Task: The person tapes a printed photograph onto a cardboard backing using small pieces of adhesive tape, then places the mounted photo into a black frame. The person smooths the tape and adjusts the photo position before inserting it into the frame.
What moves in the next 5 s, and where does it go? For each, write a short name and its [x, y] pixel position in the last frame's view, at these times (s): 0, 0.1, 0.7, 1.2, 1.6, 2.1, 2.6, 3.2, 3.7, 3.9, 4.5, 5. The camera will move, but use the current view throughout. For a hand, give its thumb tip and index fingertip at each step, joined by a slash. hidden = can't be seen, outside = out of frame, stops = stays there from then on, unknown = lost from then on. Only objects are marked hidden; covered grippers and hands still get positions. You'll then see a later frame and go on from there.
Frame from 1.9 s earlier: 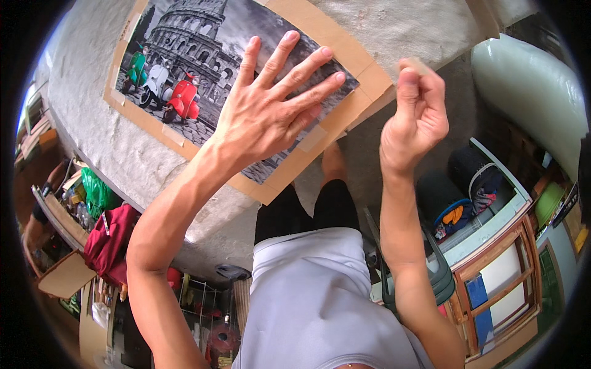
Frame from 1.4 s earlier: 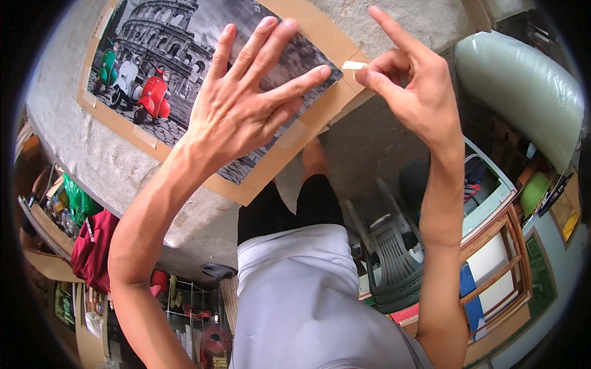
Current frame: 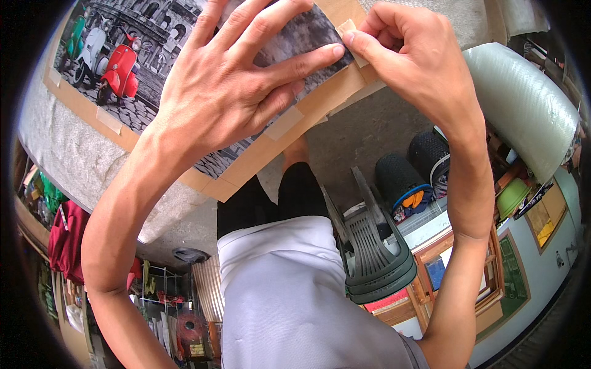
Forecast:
piece of masking tape: hidden hidden hidden hidden hidden [462, 77] [358, 78] [351, 74] stops

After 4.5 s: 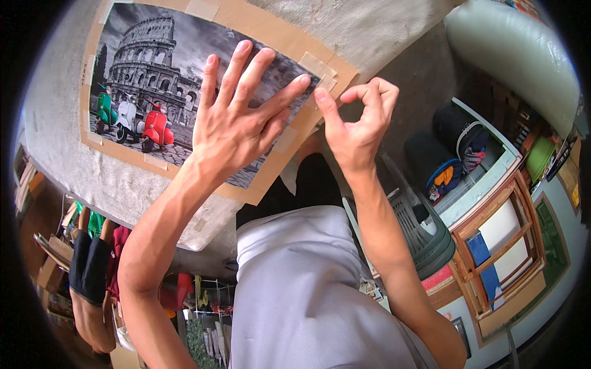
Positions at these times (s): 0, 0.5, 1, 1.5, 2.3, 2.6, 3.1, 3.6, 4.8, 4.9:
Colosseum photo on cardboard backing: [197, 90] [197, 90] [197, 90] [197, 90] [187, 101] [196, 90] [203, 99] [203, 83] stops
piece of masking tape: hidden hidden hidden outside [305, 149] [320, 154] [318, 154] [311, 143] [263, 176] [263, 177]
left hand: [279, 112]/[305, 82] [270, 112]/[292, 82] [269, 109]/[292, 78] [278, 105]/[303, 76] [287, 104]/[309, 69] [273, 113]/[271, 55] [215, 86]/[190, 83] [256, 144]/[247, 138] [262, 145]/[288, 114] [263, 145]/[289, 114]
right hand: [313, 94]/[345, 101] [334, 55]/[365, 42] unknown

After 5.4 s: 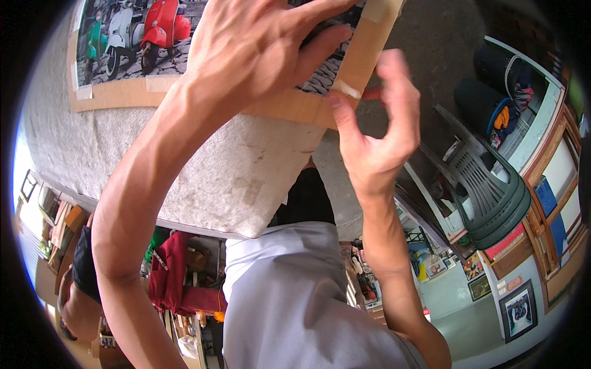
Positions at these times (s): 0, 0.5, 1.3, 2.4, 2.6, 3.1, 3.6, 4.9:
left hand: [337, 31]/outside [330, 33]/outside [322, 58]/[354, 5] [329, 61]/[357, 6] [341, 45]/outside [346, 27]/outside [350, 21]/outside [349, 21]/outside
right hand: [331, 100]/[367, 64] [340, 83]/[391, 37] [372, 49]/[403, 25] unknown

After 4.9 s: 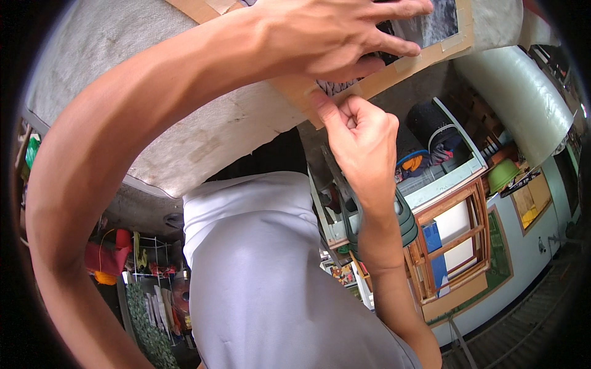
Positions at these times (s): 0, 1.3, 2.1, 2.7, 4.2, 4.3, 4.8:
left hand: [381, 59]/[428, 46] [363, 67]/[407, 42] [320, 65]/[322, 28] [308, 80]/[273, 47] [429, 63]/[417, 37] [425, 70]/[413, 49] [399, 90]/[375, 73]
right hand: [318, 99]/[343, 128] [309, 104]/[316, 91] [386, 53]/[412, 15] [365, 59]/[380, 7] [445, 83]/[440, 79] [449, 85]/[443, 82] [431, 75]/[425, 66]

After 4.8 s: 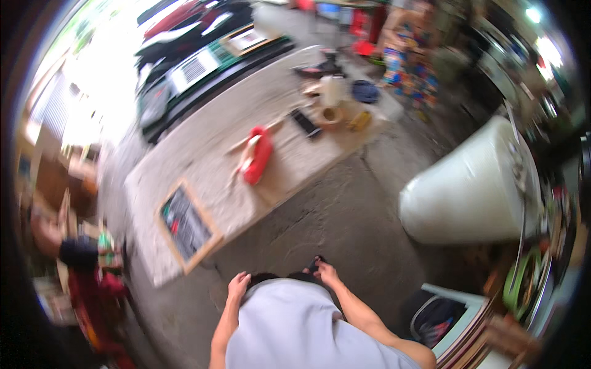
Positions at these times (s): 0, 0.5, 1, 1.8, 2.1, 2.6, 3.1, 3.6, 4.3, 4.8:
black mat frame with white reverse: [194, 69] [194, 69] [194, 69] [194, 69] [194, 69] [194, 69] [194, 69] [194, 72] [195, 71] [166, 43]
left hand: [250, 277]/[245, 273] [241, 327]/[239, 325] [247, 366]/[251, 366] [163, 316]/[166, 316] [134, 286]/[136, 286] [126, 240]/[128, 243] [144, 126]/[148, 121] [195, 94]/[200, 87] [190, 87]/[196, 81] [144, 28]/[151, 26]
right hand: [319, 268]/[316, 264] [328, 273]/[330, 267] [221, 259]/[226, 258] [202, 247]/[212, 240] [171, 226]/[178, 213] [169, 232]/[176, 225] [157, 164]/[161, 161] [154, 163]/[157, 161] [154, 163]/[158, 163] [153, 158]/[157, 158]

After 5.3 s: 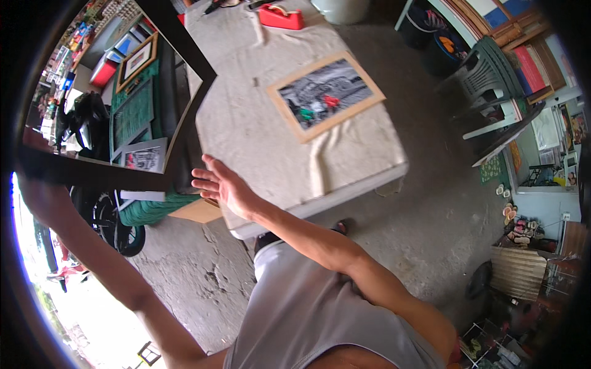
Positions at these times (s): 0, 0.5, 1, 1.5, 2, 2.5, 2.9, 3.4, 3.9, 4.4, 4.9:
Colosseum photo on cardboard backing: [325, 93] [325, 93] [325, 93] [325, 93] [325, 93] [325, 93] [325, 93] [325, 93] [325, 93] [327, 102] [341, 91]
black mat frame with white reverse: [111, 88] [309, 82] [322, 104] [322, 104] [322, 103] [325, 106] [325, 105] [325, 107] [325, 104] [324, 108] [338, 99]
left hand: [34, 150]/[36, 132] [224, 156]/[234, 135] [389, 167]/[368, 165] [389, 147]/[381, 159] [369, 113]/[365, 125] [380, 116]/[371, 129] [381, 117]/[371, 128] [381, 117]/[371, 128] [369, 122]/[363, 138] [348, 140]/[343, 147] [358, 134]/[352, 139]
right hand: [220, 158]/[206, 157] [384, 99]/[383, 90] [372, 89]/[370, 88] [357, 69]/[352, 67] [338, 66]/[328, 66] [347, 68]/[331, 67] [347, 68]/[335, 68] [347, 68]/[336, 68] [328, 66]/[320, 67] [305, 82]/[302, 84] [325, 70]/[322, 73]

